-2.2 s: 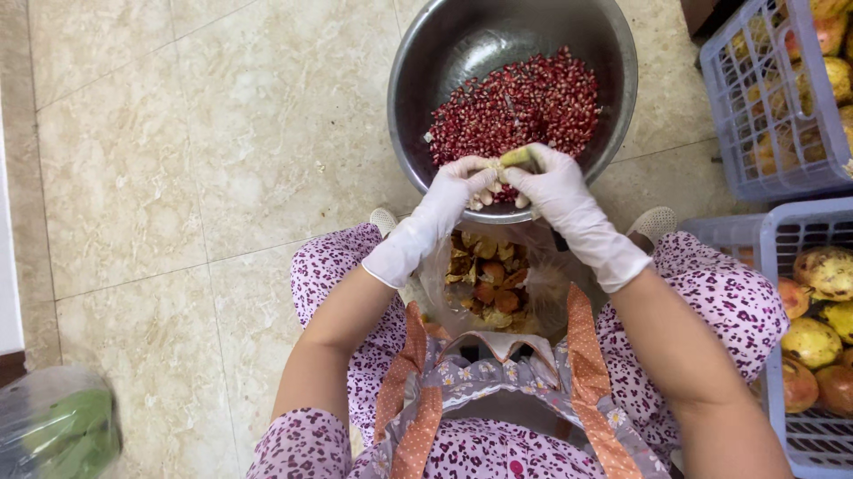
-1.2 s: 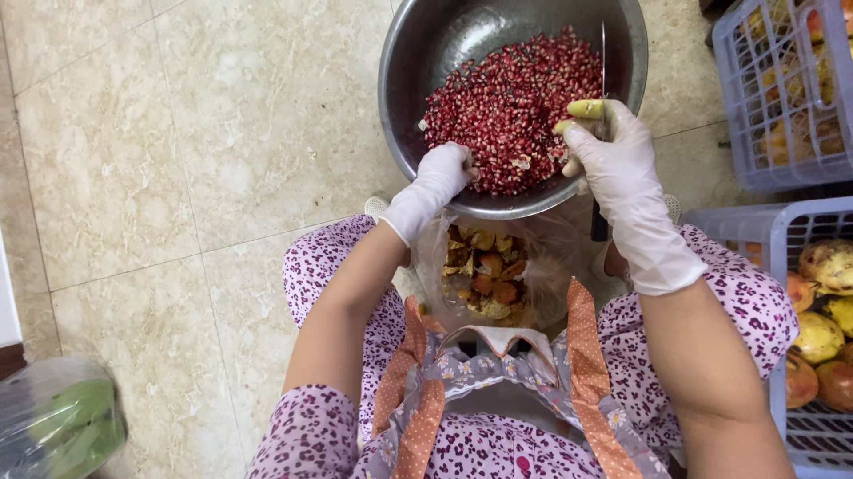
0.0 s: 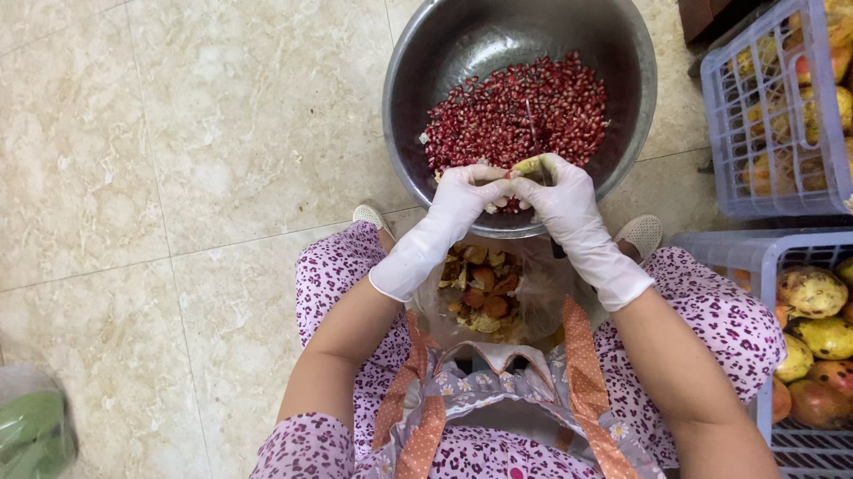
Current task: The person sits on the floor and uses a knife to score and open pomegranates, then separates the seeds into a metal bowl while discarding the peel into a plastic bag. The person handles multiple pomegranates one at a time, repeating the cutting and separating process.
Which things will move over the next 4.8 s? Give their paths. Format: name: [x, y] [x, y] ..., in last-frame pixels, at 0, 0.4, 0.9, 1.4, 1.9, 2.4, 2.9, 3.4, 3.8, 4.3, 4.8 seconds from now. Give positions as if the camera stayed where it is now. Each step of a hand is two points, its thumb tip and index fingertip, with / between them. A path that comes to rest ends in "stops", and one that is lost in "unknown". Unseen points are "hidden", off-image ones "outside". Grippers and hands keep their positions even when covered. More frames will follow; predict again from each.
black-handled knife: [542, 173] [551, 176] [546, 178] [553, 182] [555, 175] [561, 176] [558, 175] [554, 186] [509, 252] [553, 239] [602, 175]
pomegranate pith piece with seeds: [508, 181] [514, 181] [509, 185] [516, 187] [511, 181] [514, 186] [524, 197] [515, 206] hidden hidden hidden
left hand: [507, 184]/[510, 177] [506, 178]/[509, 177] [510, 186]/[512, 181] [505, 184]/[507, 179] [507, 187]/[513, 165] [504, 182]/[513, 168] [498, 176]/[505, 167] [467, 165]/[472, 156] [467, 194]/[465, 188] [474, 243]/[478, 233] [451, 136]/[455, 133]
right hand: [512, 182]/[516, 175] [528, 174]/[523, 165] [518, 179]/[518, 175] [528, 179]/[524, 175] [524, 179]/[524, 172] [532, 182]/[532, 164] [522, 184]/[527, 170] [517, 200]/[522, 185] [498, 268]/[487, 249] [522, 257]/[511, 243] [568, 180]/[566, 165]

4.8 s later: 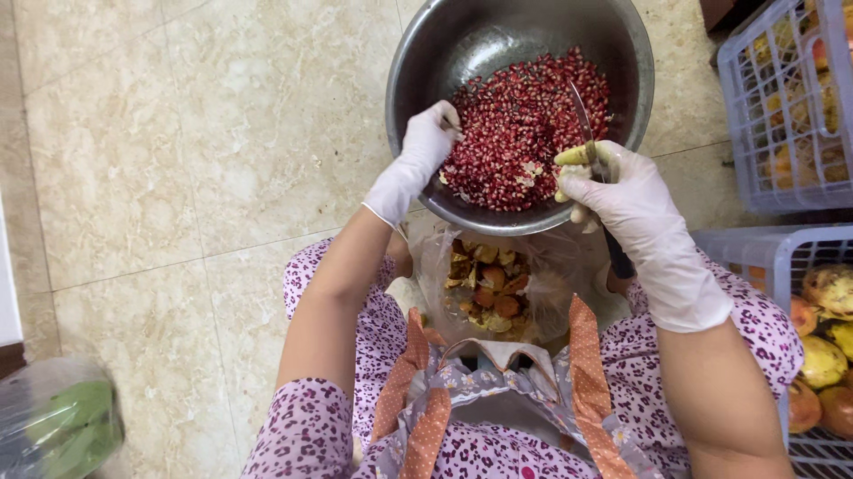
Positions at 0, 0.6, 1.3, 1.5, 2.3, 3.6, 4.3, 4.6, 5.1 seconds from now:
black-handled knife: [598, 173] [597, 167] [596, 170] [599, 166] [615, 159] [654, 136] [561, 176] [602, 166] [625, 156]
bunch of white pith scraps: [573, 177] [574, 172] [573, 172] [578, 168] [592, 160] [630, 133] [523, 186] [475, 264] hidden
left hand: [454, 133]/[458, 130] [433, 143]/[437, 144] [453, 186]/[446, 178] [458, 177]/[456, 172] [464, 195]/[463, 188] [519, 161]/[519, 154] [516, 193]/[516, 189] [485, 272]/[478, 266] [521, 184]/[520, 171]
right hand: [563, 179]/[561, 163] [563, 178]/[562, 162] [563, 173]/[561, 160] [567, 170]/[566, 155] [583, 156]/[579, 146] [621, 129]/[615, 122] [535, 178]/[534, 171] [565, 166]/[574, 137] [583, 157]/[591, 136]

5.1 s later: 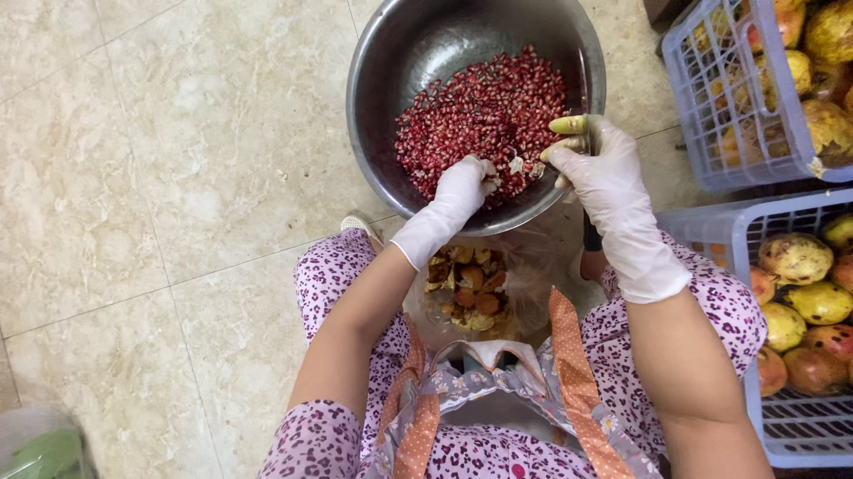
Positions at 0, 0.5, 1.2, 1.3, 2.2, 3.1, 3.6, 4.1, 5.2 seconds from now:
black-handled knife: [588, 146] [531, 169] [523, 171] [523, 171] [523, 172] [524, 171] [517, 174] [527, 206] [637, 116]
left hand: [496, 184]/[494, 171] [492, 186]/[493, 168] [485, 172]/[485, 160] [483, 169]/[487, 158] [490, 182]/[490, 164] [474, 190]/[482, 161] [477, 169]/[479, 163] [449, 166]/[449, 152] [494, 149]/[499, 142]
right hand: [550, 151]/[555, 131] [496, 172]/[498, 165] [491, 171]/[494, 167] [492, 169]/[496, 166] [491, 170]/[494, 164] [493, 173]/[496, 167] [488, 175]/[492, 166] [494, 220]/[485, 201] [588, 112]/[594, 98]

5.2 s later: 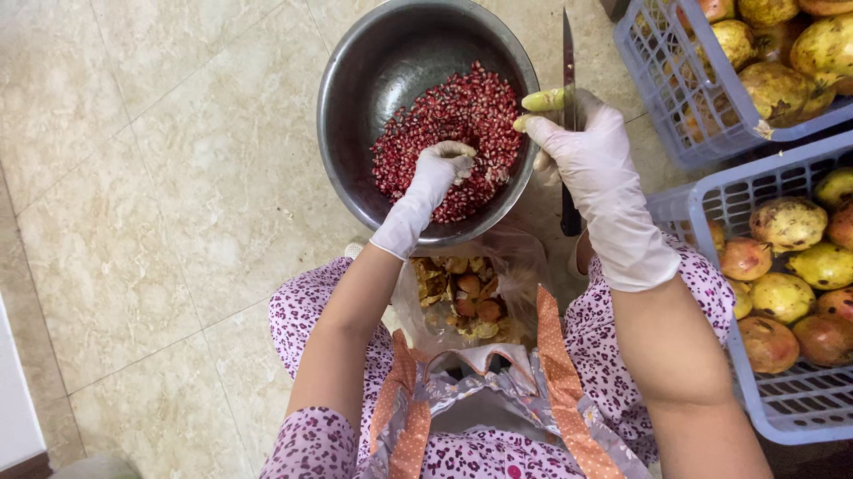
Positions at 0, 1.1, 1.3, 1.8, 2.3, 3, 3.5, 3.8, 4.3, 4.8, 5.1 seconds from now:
black-handled knife: [569, 120] [567, 121] [567, 121] [569, 118] [570, 117] [566, 119] [525, 157] [557, 154] [545, 174] [539, 197] [536, 205]
metal bowl of pomegranate seeds: [431, 122] [431, 122] [431, 122] [431, 122] [431, 122] [431, 122] [431, 122] [438, 140] [444, 122] [427, 137] [425, 140]
bunch of white membrane bits: [493, 174] [479, 161] [496, 166] [477, 160] [477, 165] [485, 164] [436, 178] [416, 225] [454, 274] hidden hidden
left hand: [469, 161]/[472, 154] [487, 159]/[488, 151] [494, 175]/[496, 167] [482, 157]/[490, 149] [485, 165]/[485, 164] [491, 159]/[491, 161] [445, 165]/[446, 159] [428, 211]/[429, 200] [463, 274]/[465, 265] [443, 215]/[445, 191] [435, 179]/[417, 137]
right hand: [522, 121]/[528, 108] [526, 121]/[527, 109] [524, 123]/[526, 111] [527, 120]/[530, 108] [528, 119]/[528, 108] [525, 121]/[527, 108] [491, 159]/[494, 147] [530, 151]/[541, 138] [519, 168]/[545, 160] [514, 187]/[525, 188] [513, 191]/[524, 186]

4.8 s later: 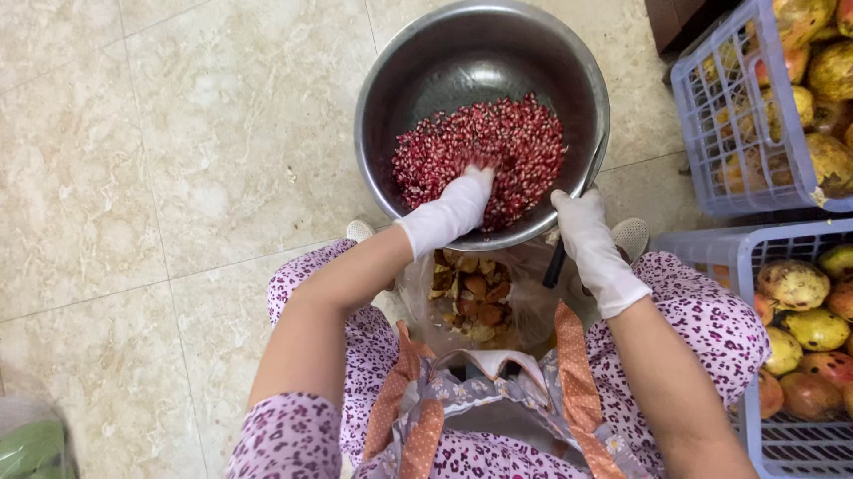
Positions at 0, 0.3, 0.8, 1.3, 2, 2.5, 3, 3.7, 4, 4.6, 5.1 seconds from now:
black-handled knife: [578, 206] [574, 214] [577, 207] [579, 204] [682, 180] [791, 282] [758, 288] [575, 190] [566, 234] [542, 228] [536, 214]
small orange-yellow pomegranate: [758, 309] [758, 309] [758, 309] [758, 309] [758, 309] [758, 309] [753, 276] [535, 196] [506, 175] [488, 182] [482, 181]
left hand: [474, 208]/[481, 185] [474, 171]/[465, 125] [461, 167]/[459, 146] [465, 156]/[467, 154] [477, 295]/[475, 286] [497, 281]/[494, 258] [520, 279]/[524, 257] [485, 155]/[531, 168] [486, 163]/[501, 147] [504, 208]/[490, 153] [491, 199]/[480, 151]
right hand: [556, 192]/[564, 195] [554, 196]/[565, 194] [559, 192]/[569, 192] [559, 190]/[571, 191] [684, 153]/[716, 132] [753, 267]/[815, 267] [723, 271]/[756, 281] [551, 194]/[572, 138] [556, 221]/[565, 161] [513, 213]/[510, 172] [509, 211]/[512, 171]

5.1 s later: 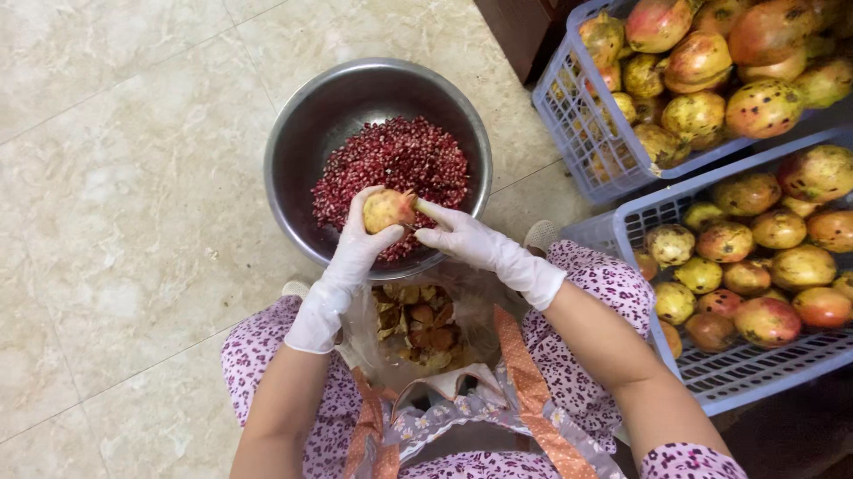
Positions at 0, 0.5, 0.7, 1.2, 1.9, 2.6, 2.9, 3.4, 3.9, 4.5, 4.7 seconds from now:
black-handled knife: [446, 233] [453, 249] [459, 250] [455, 250] [460, 246] [456, 250] [446, 265] [460, 259] [451, 267] stops
small orange-yellow pomegranate: [386, 213] [381, 239] [376, 221] [375, 238] [385, 230] [387, 233] [390, 235] [367, 226] hidden hidden hidden
left hand: [402, 228]/[384, 186] [367, 203]/[409, 221] [402, 223]/[375, 189] [369, 200]/[413, 216] [384, 214]/[392, 202] [378, 204]/[401, 206] [376, 203]/[400, 204] [395, 227]/[379, 202] [394, 199]/[393, 199] [386, 198]/[392, 193] [386, 198]/[391, 194]
right hand: [421, 235]/[418, 199] [430, 253]/[423, 209] [428, 239]/[423, 202] [433, 251]/[421, 206] [433, 250]/[423, 197] [421, 240]/[419, 197] [423, 224]/[414, 205] [440, 202]/[441, 227] [422, 219]/[418, 202] [430, 212]/[421, 225] [425, 219]/[408, 211]

